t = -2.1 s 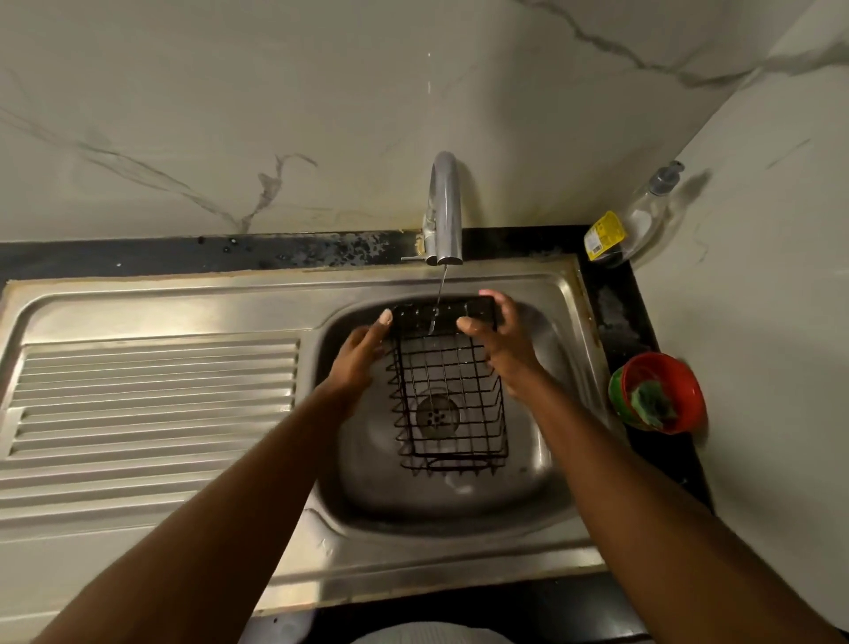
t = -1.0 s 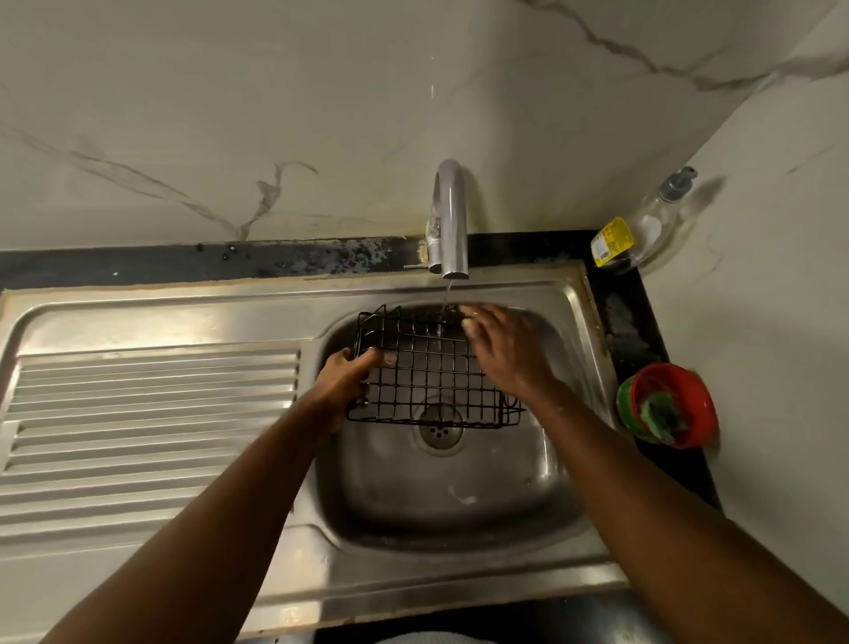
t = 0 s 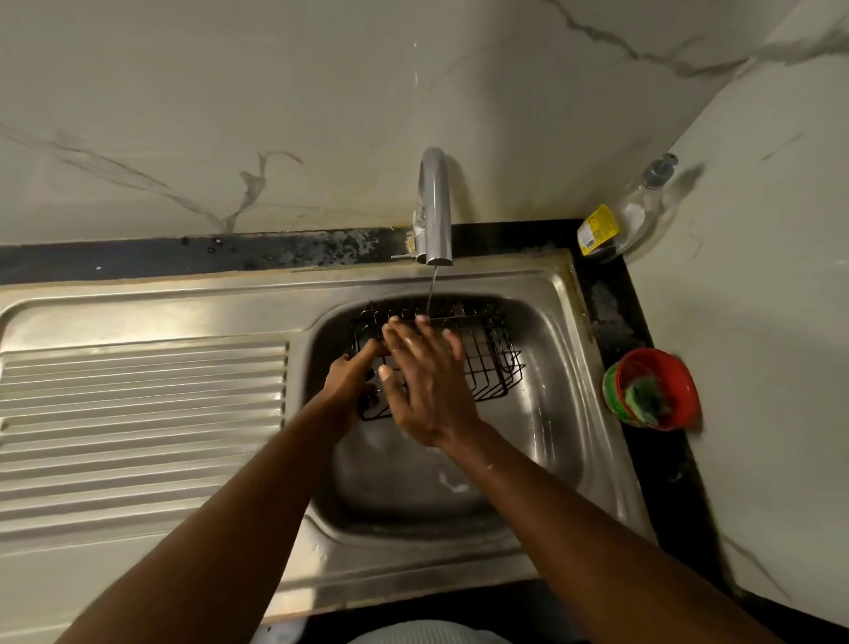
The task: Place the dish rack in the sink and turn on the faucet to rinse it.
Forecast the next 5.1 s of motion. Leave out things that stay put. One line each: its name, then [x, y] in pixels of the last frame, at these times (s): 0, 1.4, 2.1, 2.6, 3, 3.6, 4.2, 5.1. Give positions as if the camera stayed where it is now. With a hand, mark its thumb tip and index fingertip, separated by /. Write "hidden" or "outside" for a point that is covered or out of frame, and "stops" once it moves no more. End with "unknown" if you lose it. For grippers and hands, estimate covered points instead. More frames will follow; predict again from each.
black wire dish rack: [438, 357] [442, 356] [431, 356] [433, 355] [441, 354] [447, 354] [444, 362] [418, 354]
left hand: [386, 340]/[387, 354] [390, 335]/[380, 352] [390, 343]/[375, 352] [391, 340]/[372, 350] [403, 333]/[384, 347] [401, 331]/[388, 345] [402, 336]/[385, 348] [378, 330]/[368, 357]
right hand: [387, 366]/[390, 327] [395, 348]/[407, 314] [442, 332]/[443, 304] [440, 345]/[444, 323] [433, 337]/[428, 319] [426, 322]/[429, 300] [440, 322]/[439, 318] [486, 333]/[488, 356]

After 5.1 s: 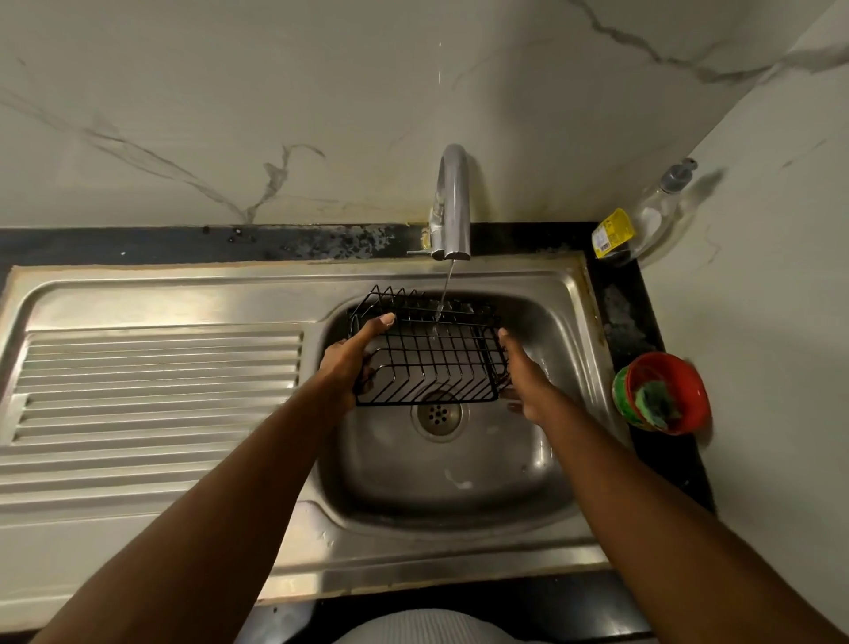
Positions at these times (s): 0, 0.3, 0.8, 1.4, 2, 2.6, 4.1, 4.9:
black wire dish rack: [430, 349] [428, 346] [448, 358] [449, 358] [443, 339] [459, 327] [471, 325] [467, 328]
left hand: [392, 323]/[381, 349] [366, 309]/[377, 345] [364, 315]/[398, 351] [370, 329]/[366, 310] [379, 307]/[381, 314] [379, 296]/[404, 312] [394, 281]/[402, 289] [386, 281]/[404, 293]
right hand: [497, 331]/[498, 355] [511, 311]/[491, 344] [543, 324]/[515, 328] [527, 323]/[515, 314] [519, 339]/[522, 326] [420, 313]/[424, 299] [392, 310]/[392, 320] [407, 302]/[392, 317]

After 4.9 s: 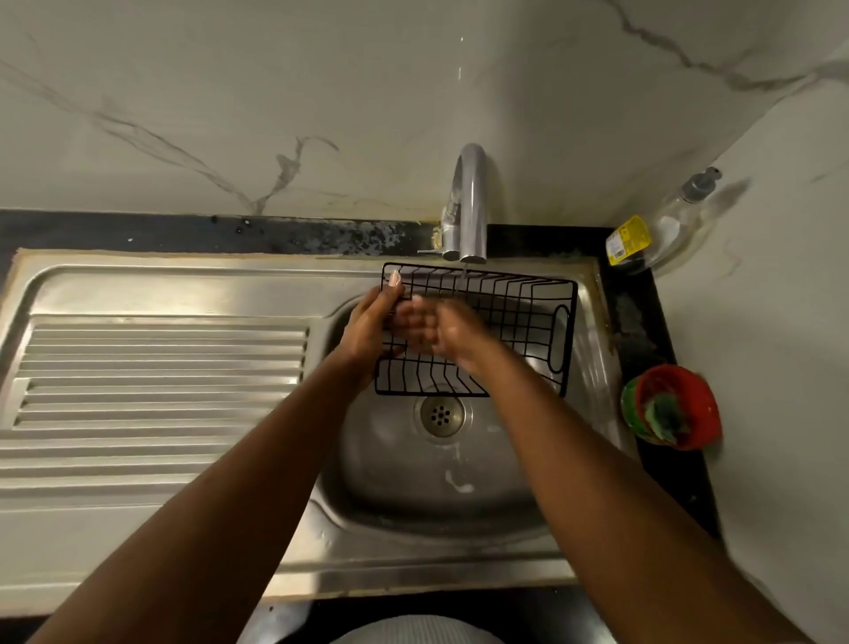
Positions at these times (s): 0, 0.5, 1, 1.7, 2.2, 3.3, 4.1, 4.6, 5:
black wire dish rack: [476, 332] [456, 328] [462, 342] [487, 339] [480, 348] [476, 347] [474, 335] [482, 336] [458, 317]
left hand: [396, 280]/[413, 293] [375, 277]/[394, 291] [380, 292]/[399, 306] [402, 288]/[428, 310] [406, 286]/[419, 316] [399, 293]/[421, 326] [387, 292]/[419, 316] [413, 300]/[420, 304] [394, 271]/[401, 272]
right hand: [416, 303]/[399, 317] [457, 344]/[466, 345] [500, 301]/[489, 298] [418, 327]/[415, 313] [419, 358]/[418, 355] [405, 336]/[406, 320] [424, 324]/[440, 291] [383, 337]/[380, 319] [443, 369]/[436, 340]

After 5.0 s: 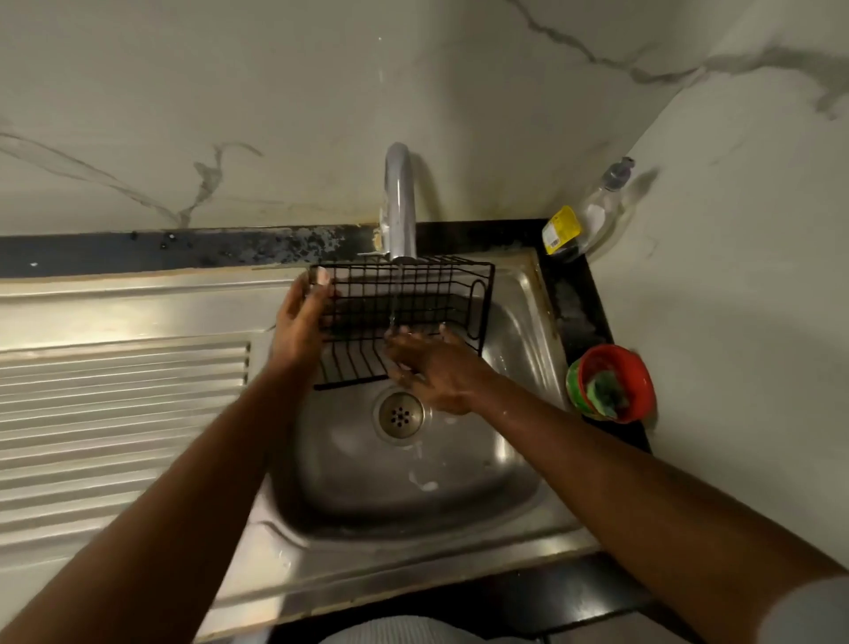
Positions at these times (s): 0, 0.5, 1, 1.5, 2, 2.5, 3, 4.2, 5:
black wire dish rack: [402, 319] [406, 317] [394, 338] [418, 336] [409, 341] [408, 335] [404, 347] [403, 373] [405, 377]
left hand: [330, 278]/[340, 278] [338, 280]/[332, 284] [325, 289]/[330, 299] [320, 299]/[357, 323] [311, 315]/[346, 359] [314, 300]/[345, 326] [322, 299]/[337, 328] [327, 375]/[325, 376] [339, 342]/[333, 356]
right hand: [394, 371]/[386, 343] [338, 375]/[341, 380] [431, 336]/[435, 353] [329, 327]/[324, 324] [405, 314]/[427, 292] [328, 391]/[312, 325] [435, 352]/[440, 340] [470, 362]/[474, 343] [362, 274]/[351, 247]

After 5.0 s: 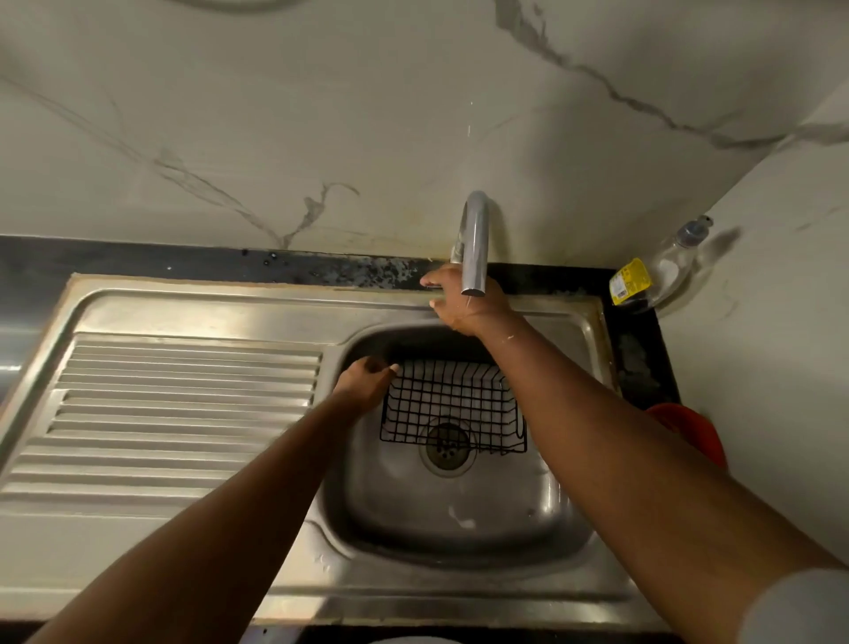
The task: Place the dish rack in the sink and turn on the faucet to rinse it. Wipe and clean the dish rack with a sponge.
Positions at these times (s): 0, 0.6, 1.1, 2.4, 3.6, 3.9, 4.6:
black wire dish rack: [454, 406] [454, 406] [454, 406] [454, 406] [455, 416] [464, 425] [430, 425]
green sponge: [667, 453] [667, 453] [667, 453] [664, 396] [533, 376] [525, 369] [472, 372]
chrome faucet handle: [444, 276] [481, 278] [462, 283] stops
left hand: [399, 363]/[391, 375] [408, 364]/[400, 378] [460, 386]/[451, 400] [515, 424]/[497, 432] [458, 409]/[453, 419] [454, 382]/[457, 417] [432, 380]/[437, 414]
right hand: [428, 302]/[421, 277] [465, 291]/[471, 264] [504, 403]/[505, 391] [721, 393]/[695, 397] [535, 354]/[543, 351] [527, 359]/[549, 330] [480, 404]/[481, 364]

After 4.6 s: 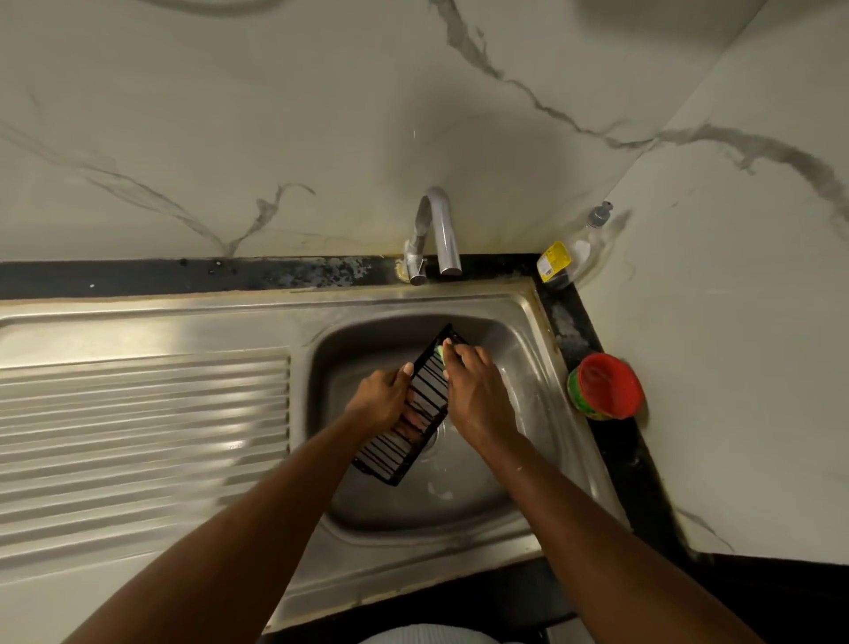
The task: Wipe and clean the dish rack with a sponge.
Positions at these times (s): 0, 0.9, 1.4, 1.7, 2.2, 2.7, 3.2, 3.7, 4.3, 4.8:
black wire dish rack: [413, 405] [422, 394] [423, 399] [416, 389] [407, 396] [413, 399] [413, 394] [406, 391] [404, 382] [399, 386]
green sponge: [442, 352] [467, 340] [454, 345] [447, 330] [402, 442] [429, 358] [448, 337] [435, 319] [451, 351] [409, 379]
left hand: [411, 363]/[418, 394] [410, 355]/[417, 377] [409, 362]/[419, 387] [405, 353]/[416, 374] [376, 365]/[398, 380] [363, 369]/[384, 386] [363, 363]/[379, 391] [361, 357]/[372, 391] [348, 354]/[369, 386] [348, 363]/[371, 388]
right hand: [454, 379]/[450, 343] [478, 343]/[466, 324] [466, 335]/[450, 323] [443, 336]/[453, 312] [406, 442]/[407, 437] [438, 354]/[439, 354] [458, 331]/[461, 328] [440, 324]/[452, 307] [461, 344]/[456, 340] [408, 391]/[409, 377]

